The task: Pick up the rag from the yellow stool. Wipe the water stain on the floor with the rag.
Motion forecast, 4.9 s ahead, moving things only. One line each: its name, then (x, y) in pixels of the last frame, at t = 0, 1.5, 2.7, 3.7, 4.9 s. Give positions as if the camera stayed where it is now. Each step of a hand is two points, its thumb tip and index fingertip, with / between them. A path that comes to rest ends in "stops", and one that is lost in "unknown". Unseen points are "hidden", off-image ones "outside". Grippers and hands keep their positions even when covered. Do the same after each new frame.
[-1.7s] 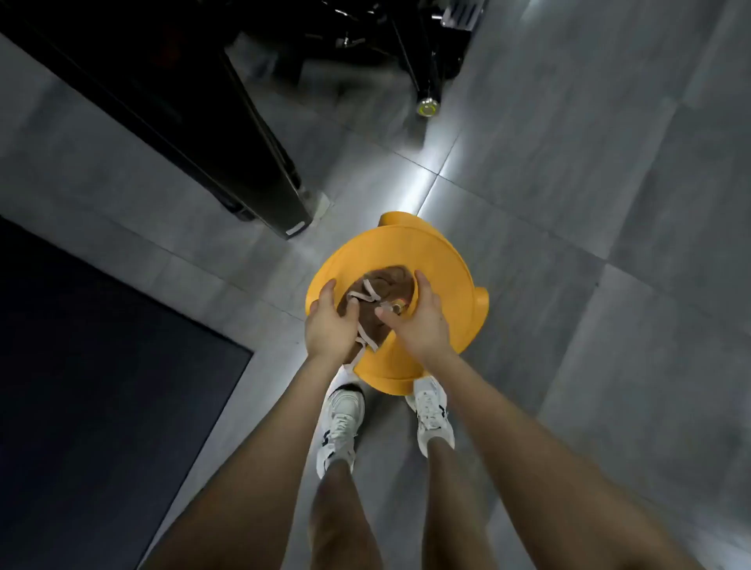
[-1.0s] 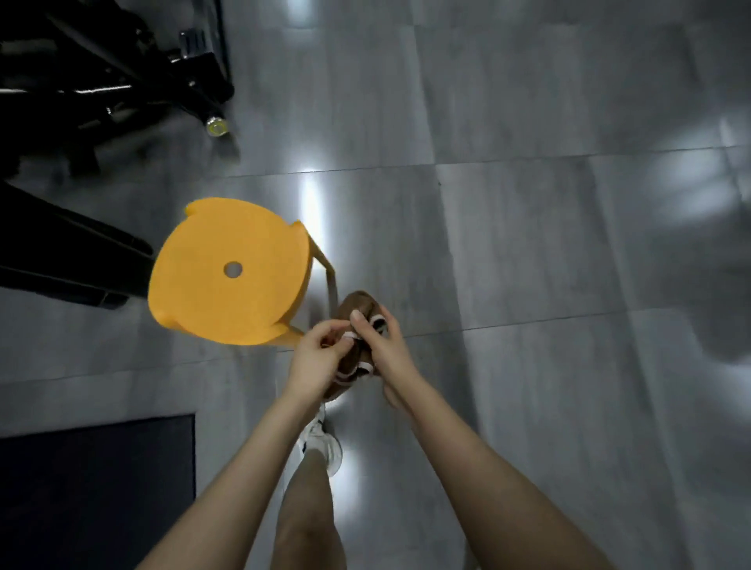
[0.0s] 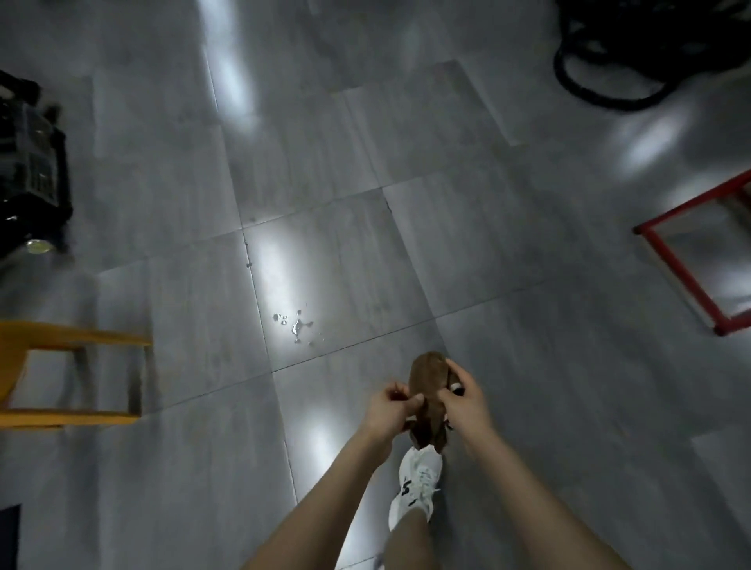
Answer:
brown rag with white trim: (428, 397) (395, 375) (388, 385) (352, 314) (342, 325)
left hand: (422, 400)/(412, 399) (355, 380)/(349, 377) (340, 415)/(341, 413) (329, 387)/(300, 378) (317, 387)/(308, 385)
right hand: (439, 392)/(439, 361) (401, 388)/(389, 388) (396, 395)/(378, 405) (341, 321)/(331, 312) (342, 337)/(327, 335)

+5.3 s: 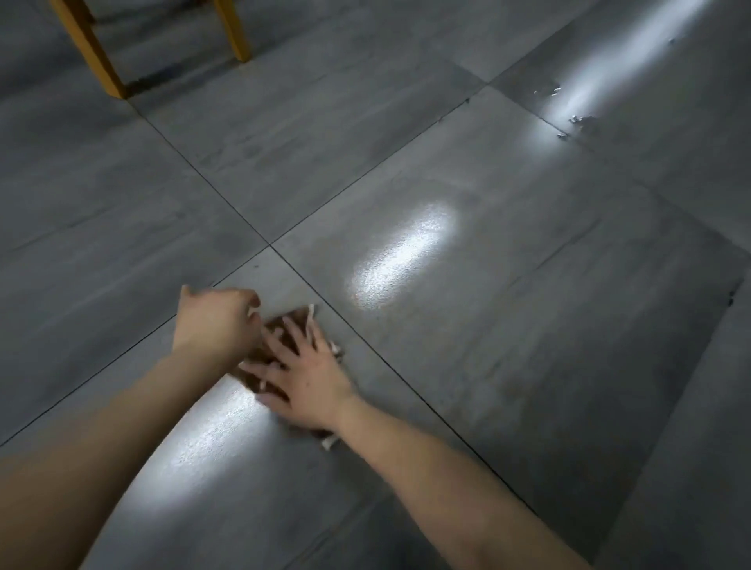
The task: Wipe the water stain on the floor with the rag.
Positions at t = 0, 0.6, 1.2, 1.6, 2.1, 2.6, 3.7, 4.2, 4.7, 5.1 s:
brown rag with white trim: (293, 367) (544, 435) (643, 397) (652, 351) (557, 264) (583, 209) (634, 171) (576, 121) (517, 147) (517, 103)
left hand: (251, 305)/(252, 299) (427, 295)/(424, 285) (528, 255)/(521, 248) (493, 133)/(490, 129) (469, 197)/(466, 185) (478, 186)/(473, 175) (487, 147)/(485, 100) (493, 139)/(446, 99) (467, 110)/(443, 103) (469, 62)/(466, 63)
right hand: (264, 392)/(251, 359) (508, 422)/(520, 386) (618, 378)/(624, 352) (630, 319)/(640, 294) (535, 254)/(542, 237) (555, 193)/(573, 181) (616, 150)/(642, 143) (561, 124)/(552, 111) (507, 158)/(490, 143) (495, 106)/(498, 90)

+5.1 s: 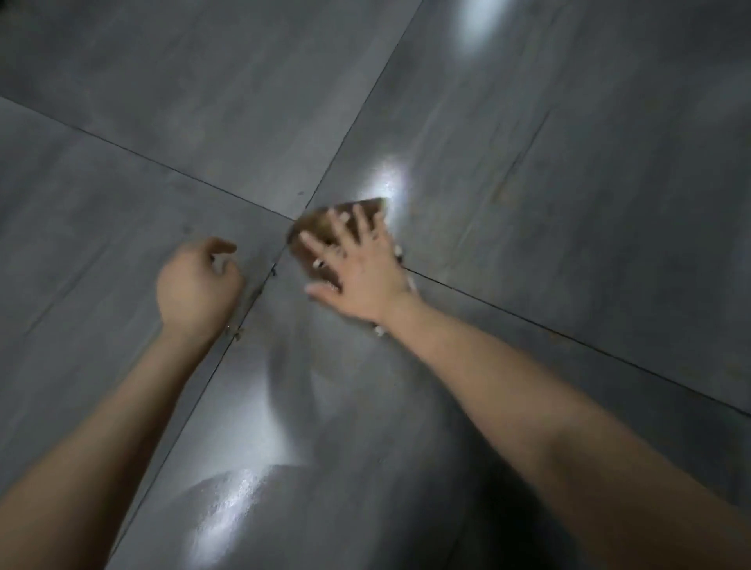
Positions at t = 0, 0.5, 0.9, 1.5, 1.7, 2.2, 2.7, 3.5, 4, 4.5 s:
brown rag with white trim: (346, 250) (558, 341) (749, 440) outside outside outside (603, 363) (612, 281) (450, 278) (697, 348)
left hand: (226, 260)/(231, 243) (426, 294)/(435, 273) (553, 311)/(551, 287) (601, 312)/(594, 296) (541, 290)/(545, 276) (487, 254)/(487, 240) (455, 263)/(455, 253) (404, 184)/(405, 179) (388, 201)/(388, 180) (383, 261)/(391, 240)
right hand: (309, 283)/(312, 233) (515, 348)/(532, 299) (703, 427)/(711, 379) outside (706, 309)/(738, 283) (738, 294)/outside (579, 392)/(568, 344) (580, 303)/(570, 257) (427, 320)/(410, 275) (641, 338)/(662, 299)

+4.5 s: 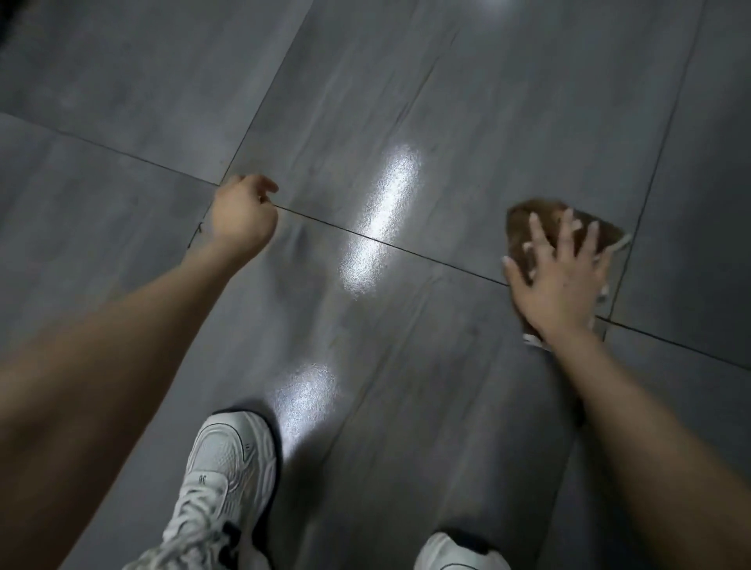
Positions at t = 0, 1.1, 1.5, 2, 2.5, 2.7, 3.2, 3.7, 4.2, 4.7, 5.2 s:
brown rag with white trim: (559, 261) (632, 277) (626, 230) (531, 79) (542, 25) (395, 66) (450, 20) (669, 39) outside outside outside
left hand: (252, 200)/(271, 186) (399, 97)/(405, 99) (379, 98)/(367, 87) (358, 85)/(347, 87) (281, 65)/(273, 46) (312, 17)/(313, 3) outside (544, 51)/outside (503, 48)/outside (489, 52)/(496, 8) (485, 53)/(482, 24)
right hand: (506, 256)/(532, 220) (592, 259)/(610, 219) (594, 203)/(615, 166) (500, 68)/(509, 51) (507, 18)/outside (375, 88)/(361, 65) (435, 32)/(420, 16) (642, 50)/(639, 16) (621, 3)/outside outside outside

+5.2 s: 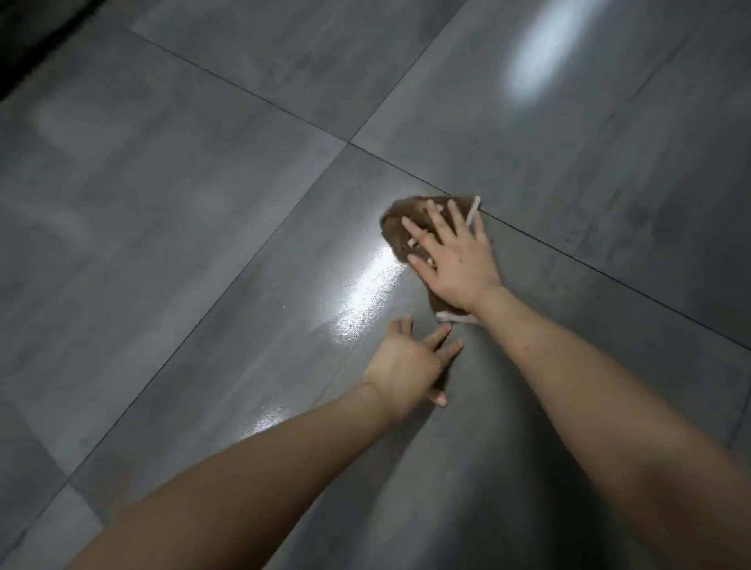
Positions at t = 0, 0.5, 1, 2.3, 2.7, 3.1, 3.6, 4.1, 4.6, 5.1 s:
brown rag with white trim: (434, 247) (357, 237) (332, 293) (121, 478) (485, 414) (729, 492) outside (608, 501) outside outside
left hand: (443, 397)/(453, 337) (113, 330)/(117, 326) (75, 397)/(85, 388) outside (109, 489)/(124, 451) (361, 443)/(371, 409) (498, 489)/(496, 448) (361, 493)/(360, 447) outside outside
right hand: (413, 260)/(410, 228) (326, 242)/(336, 206) (301, 307)/(305, 270) (109, 517)/(99, 487) (447, 430)/(455, 382) (691, 499)/(671, 438) outside (572, 514)/(568, 457) outside outside

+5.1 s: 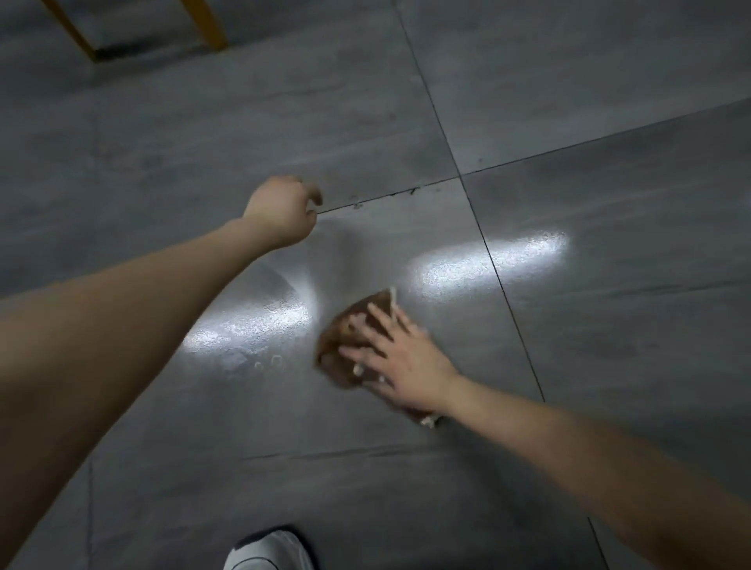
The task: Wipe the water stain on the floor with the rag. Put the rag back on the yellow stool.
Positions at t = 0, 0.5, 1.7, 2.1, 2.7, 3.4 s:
brown rag with white trim: (370, 350) (507, 318) hidden hidden hidden hidden
left hand: (311, 206)/(317, 196) (274, 279)/(286, 270) unknown
right hand: (370, 378)/(350, 346) (516, 335)/(485, 313) unknown

